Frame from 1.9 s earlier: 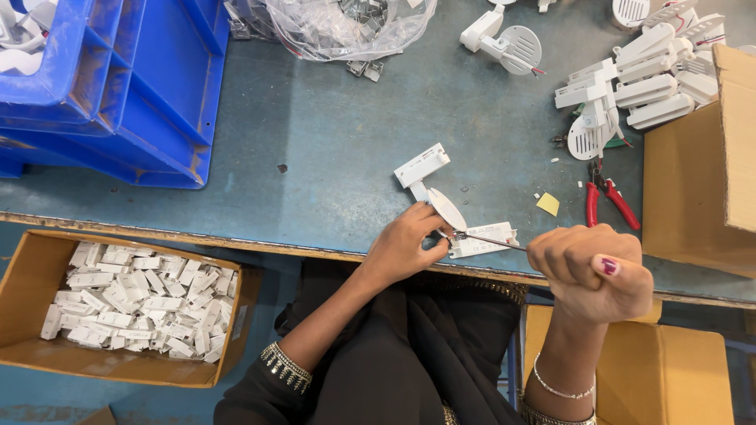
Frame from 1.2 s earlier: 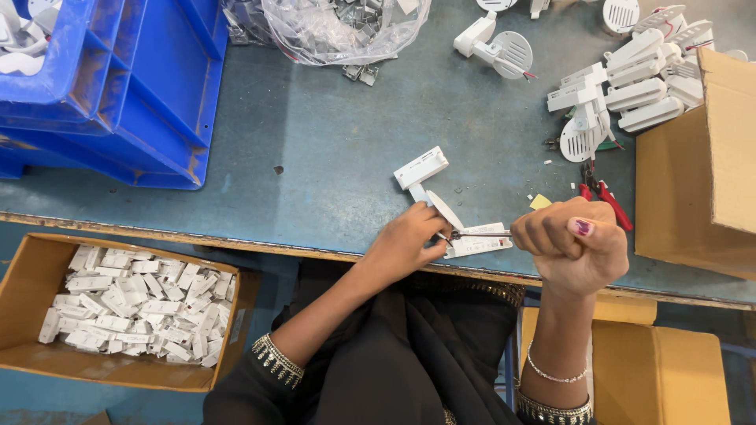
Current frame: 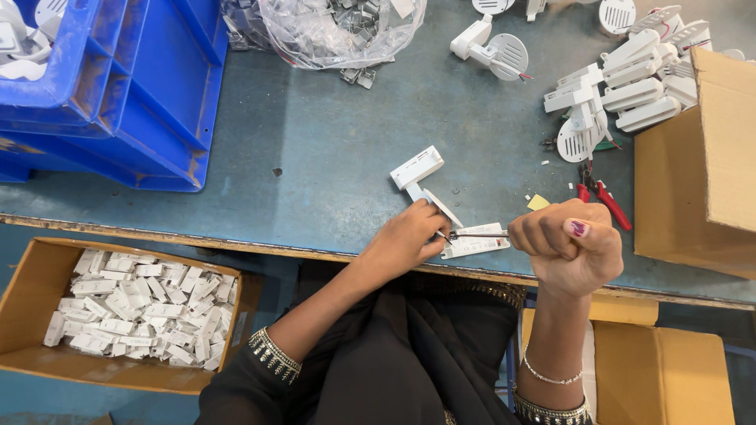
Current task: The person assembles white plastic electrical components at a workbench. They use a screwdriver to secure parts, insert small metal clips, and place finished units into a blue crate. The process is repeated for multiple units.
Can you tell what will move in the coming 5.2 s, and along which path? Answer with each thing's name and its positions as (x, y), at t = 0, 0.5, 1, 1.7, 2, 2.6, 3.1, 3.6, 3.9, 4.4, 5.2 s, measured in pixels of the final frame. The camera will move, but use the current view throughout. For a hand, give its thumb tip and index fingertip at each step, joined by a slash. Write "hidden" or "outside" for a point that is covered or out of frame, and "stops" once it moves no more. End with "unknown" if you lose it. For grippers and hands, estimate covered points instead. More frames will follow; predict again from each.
yellow-handled screwdriver: (499, 236) (499, 236) (499, 241) (508, 252) (492, 247) (492, 238) (502, 236) (501, 238) (490, 238) stops

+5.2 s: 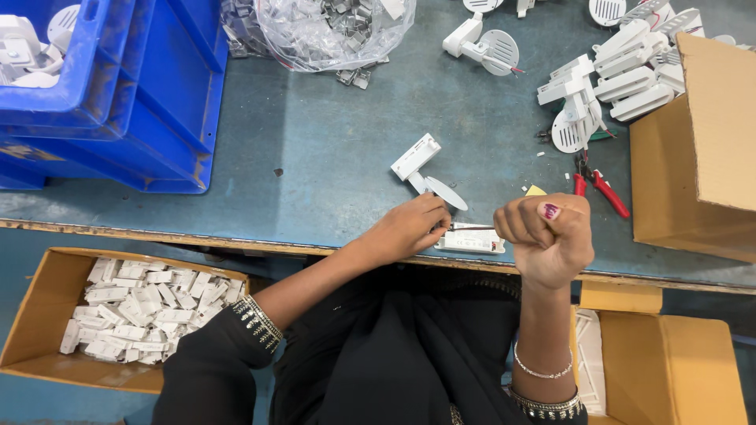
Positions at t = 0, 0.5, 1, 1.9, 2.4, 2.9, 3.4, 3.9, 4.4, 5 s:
yellow-handled screwdriver: (490, 228) (496, 228) (498, 225) (491, 200) (504, 218) (586, 210) (535, 187) (532, 193) stops
small grey terminal cover clip: (345, 77) (345, 77) (345, 77) (345, 77) (345, 77) (345, 77) (350, 73) (364, 72) (420, 254) (449, 263)
left hand: (443, 231)/(442, 226) (439, 231)/(442, 225) (438, 232)/(440, 224) (436, 226)/(441, 220) (434, 228)/(443, 221) (411, 191)/(413, 186) (369, 95)/(357, 66) (367, 78)/(365, 75) (417, 247)/(421, 248) (440, 255)/(446, 249)
right hand: (552, 214)/(558, 241) (558, 217)/(563, 244) (560, 219)/(566, 246) (570, 246)/(578, 256) (601, 248)/(596, 264) (696, 244)/(650, 234) (585, 208)/(599, 203) (577, 209)/(591, 204) (428, 280)/(425, 253) (452, 275)/(453, 246)

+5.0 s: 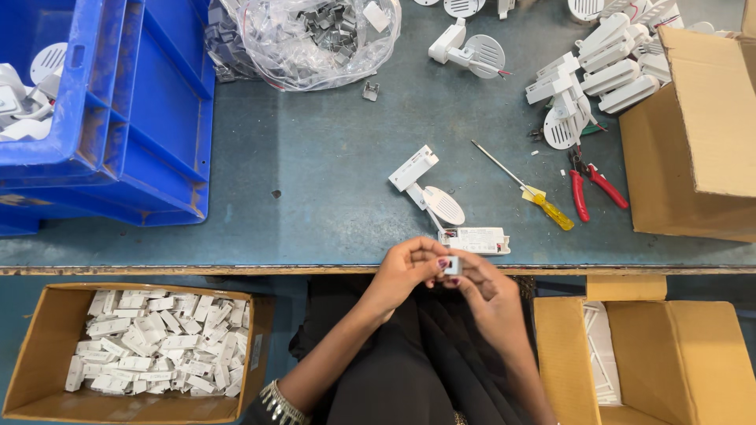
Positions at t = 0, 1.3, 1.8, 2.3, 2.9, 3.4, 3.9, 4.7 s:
white track-light fixture with round vented disc: (423, 188) (425, 190) (415, 197) (410, 209) (410, 210) (406, 217) (410, 211) (411, 209)
small grey terminal cover clip: (450, 266) (461, 235) (456, 235) (456, 239) (453, 238) (454, 242) (457, 238) (458, 236)
left hand: (441, 259)/(446, 252) (436, 226)/(451, 205) (437, 236)/(444, 215) (434, 240)/(441, 226) (434, 239)/(439, 226) (433, 241)/(440, 223) (457, 252)/(452, 222) (453, 246)/(454, 221)
right hand: (455, 278)/(453, 249) (460, 245)/(455, 222) (456, 247)/(454, 224) (456, 248)/(450, 226) (460, 247)/(452, 229) (459, 248)/(452, 233) (461, 257)/(463, 242) (465, 251)/(466, 226)

